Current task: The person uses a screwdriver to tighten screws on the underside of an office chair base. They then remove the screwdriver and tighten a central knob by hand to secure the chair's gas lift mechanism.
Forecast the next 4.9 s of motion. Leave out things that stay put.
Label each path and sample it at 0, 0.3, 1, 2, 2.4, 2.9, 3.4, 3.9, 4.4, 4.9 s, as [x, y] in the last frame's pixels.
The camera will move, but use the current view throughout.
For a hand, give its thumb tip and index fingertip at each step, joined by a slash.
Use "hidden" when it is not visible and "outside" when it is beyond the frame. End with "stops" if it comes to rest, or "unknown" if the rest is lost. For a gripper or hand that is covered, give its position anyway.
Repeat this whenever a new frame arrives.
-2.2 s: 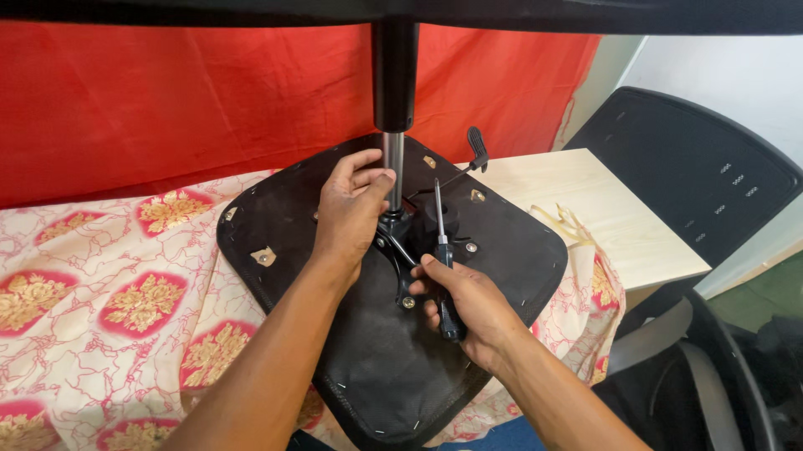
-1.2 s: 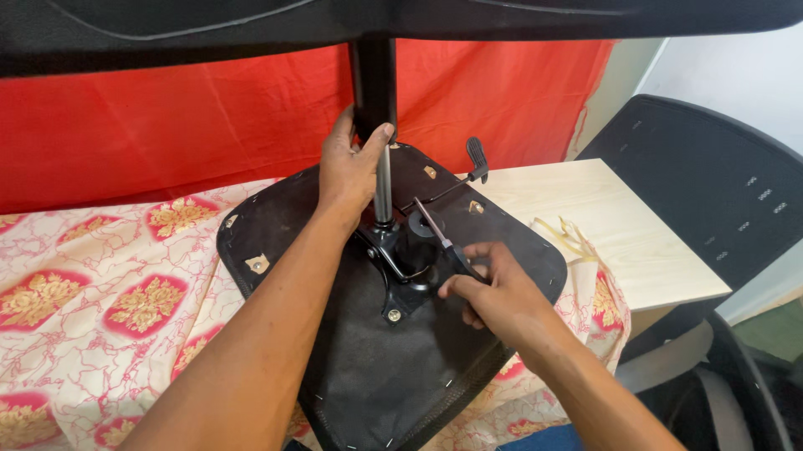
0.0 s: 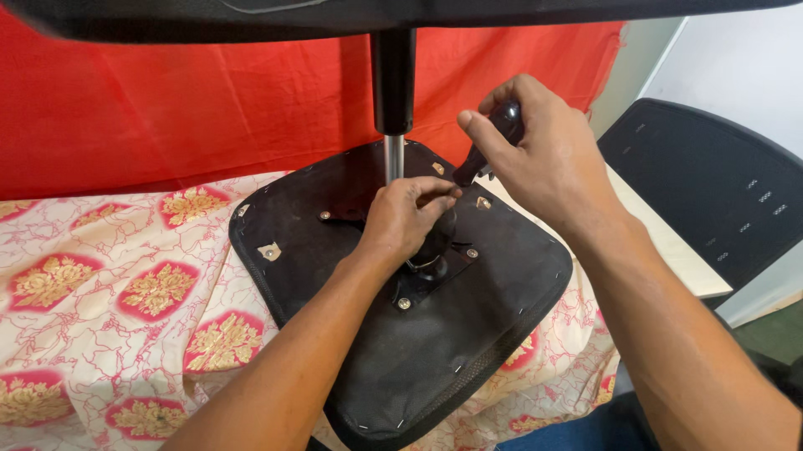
black-handled screwdriver: [474, 160] [468, 155] [446, 158] [453, 164] [458, 143] [450, 171] [449, 160] [457, 167] [463, 166] [467, 170]
left hand: [449, 201]/[454, 190] [453, 199]/[457, 193] [464, 191]/[447, 178] [474, 182]/[477, 176] [469, 163]/[468, 143] [462, 117]/[438, 94] [449, 130]/[438, 101] [462, 137]/[459, 108] [478, 136]/[473, 97] [499, 136]/[480, 100]
right hand: [467, 120]/[497, 119] [457, 102]/[474, 106] [399, 100]/[446, 100] [450, 135]/[415, 123] [442, 123]/[435, 90] [442, 136]/[432, 119] [446, 180]/[442, 150] [450, 191]/[444, 169] stops

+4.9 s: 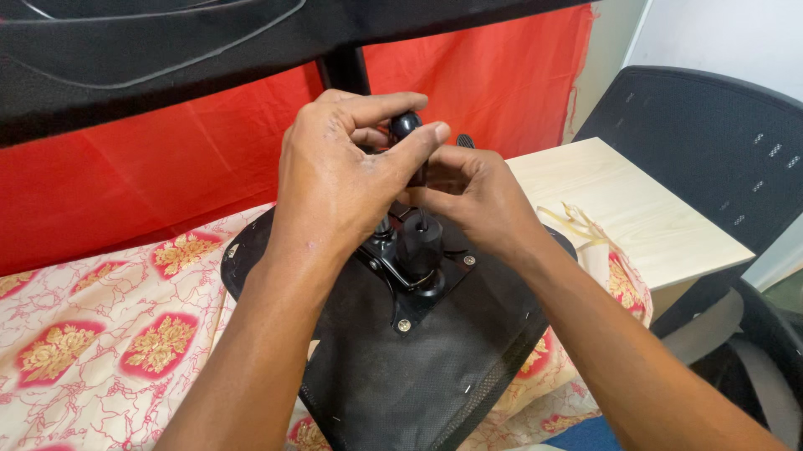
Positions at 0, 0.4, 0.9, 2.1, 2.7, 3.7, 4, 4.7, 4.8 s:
black-handled screwdriver: [414, 173] [420, 165] [418, 164] [419, 164] [419, 175] [429, 167] [417, 171] stops
left hand: [433, 135]/[411, 99] [429, 135]/[407, 101] [421, 125]/[413, 93] [418, 128]/[408, 94] [436, 148]/[407, 114] [426, 137]/[427, 106] [443, 139]/[420, 106] [428, 144]/[413, 107] [436, 143]/[418, 111]
right hand: [408, 194]/[398, 171] [415, 180]/[406, 153] [426, 172]/[402, 147] [421, 165]/[412, 133] [422, 185]/[414, 148] [410, 162]/[427, 139] [418, 172]/[410, 146] [418, 168]/[408, 133] [412, 175]/[411, 144]

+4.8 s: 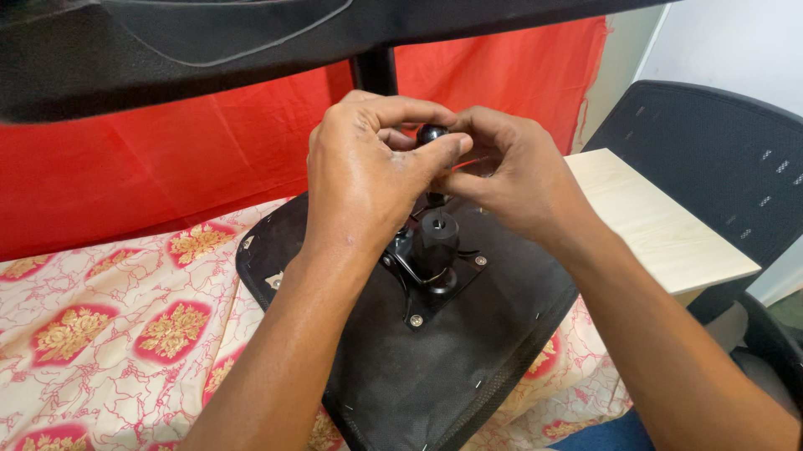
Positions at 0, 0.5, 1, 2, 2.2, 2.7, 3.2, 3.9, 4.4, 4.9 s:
black-handled screwdriver: [435, 174] [433, 165] [429, 160] [439, 169] [433, 168] [439, 181] [445, 175] [444, 155] stops
left hand: [460, 144]/[443, 113] [431, 133]/[433, 81] [427, 115]/[426, 86] [447, 153]/[431, 106] [425, 148]/[436, 107] [449, 175]/[454, 113] [457, 162]/[448, 113] [453, 100]/[453, 69] [459, 107]/[462, 72] [460, 104]/[465, 69]
right hand: [434, 175]/[434, 145] [440, 157]/[428, 125] [426, 158]/[417, 120] [423, 178]/[432, 138] [431, 179]/[418, 148] [433, 198]/[406, 163] [441, 190]/[421, 154] [448, 150]/[443, 119] [437, 141]/[429, 115] [439, 143]/[433, 117]

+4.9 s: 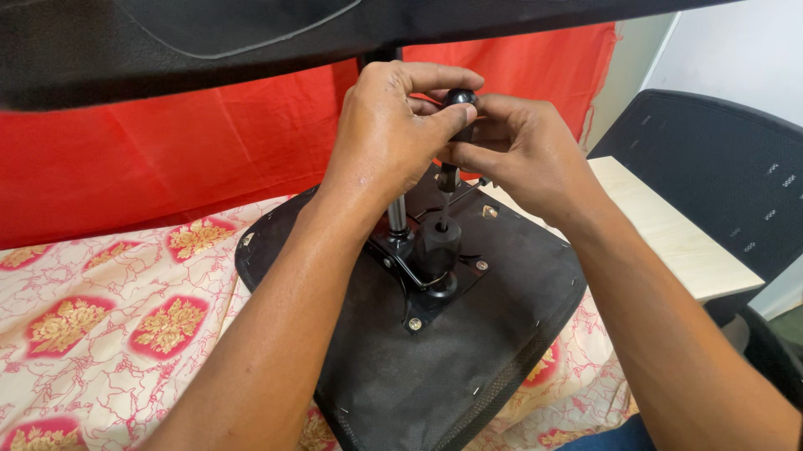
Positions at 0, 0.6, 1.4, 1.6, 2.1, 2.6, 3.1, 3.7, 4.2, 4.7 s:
left hand: [469, 112]/[475, 79] [469, 113]/[476, 78] [488, 131]/[483, 91] [468, 122]/[461, 66] [474, 126]/[465, 82] [472, 131]/[470, 92] [476, 124]/[460, 84] [489, 124]/[463, 72] [493, 124]/[467, 82] [510, 130]/[466, 95]
right hand: [447, 150]/[442, 125] [447, 151]/[441, 124] [447, 163]/[455, 156] [445, 174]/[439, 133] [444, 176]/[437, 138] [436, 168]/[435, 130] [438, 164]/[451, 147] [448, 159]/[458, 146] [446, 158]/[448, 147] [449, 168]/[459, 161]

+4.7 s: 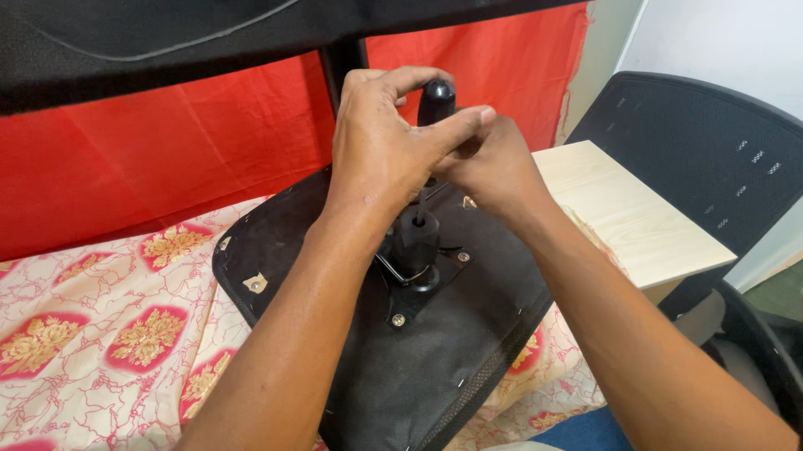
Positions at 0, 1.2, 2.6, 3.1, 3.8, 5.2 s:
black-handled screwdriver: [430, 148] [428, 147] [410, 135] [434, 143] [428, 139] [424, 121]
left hand: [482, 117]/[436, 83] [464, 101]/[441, 78] [410, 86]/[419, 60] [432, 86]/[424, 63] [432, 101]/[413, 73] [439, 86]/[430, 54]
right hand: [424, 159]/[435, 150] [422, 164]/[420, 149] [410, 159]/[405, 157] [417, 167]/[423, 149] [413, 155]/[409, 139] [411, 145]/[394, 137]

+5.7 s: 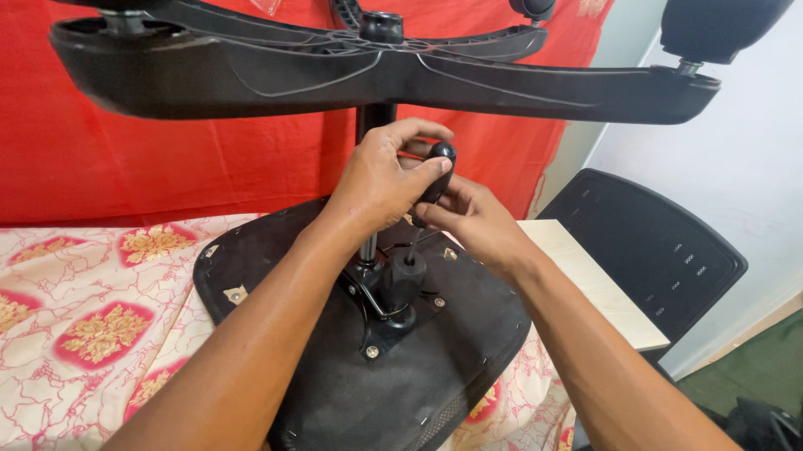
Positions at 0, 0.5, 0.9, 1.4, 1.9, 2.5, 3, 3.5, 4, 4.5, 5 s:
black-handled screwdriver: [429, 197] [416, 200] [413, 196] [395, 194] [400, 191] [398, 181] [411, 172] [405, 172] stops
left hand: [442, 165]/[443, 140] [428, 161]/[426, 139] [417, 153]/[425, 131] [396, 150]/[411, 124] [400, 139]/[399, 122] [400, 138]/[395, 119] [424, 135]/[418, 120] [413, 143]/[410, 125] [434, 144]/[421, 122] [434, 150]/[412, 126] [440, 154]/[411, 131]
right hand: [416, 207]/[408, 189] [405, 209]/[396, 199] [402, 219]/[404, 206] [392, 197]/[387, 187] [391, 205]/[383, 197] [401, 201]/[392, 183] [409, 208]/[402, 195] stops

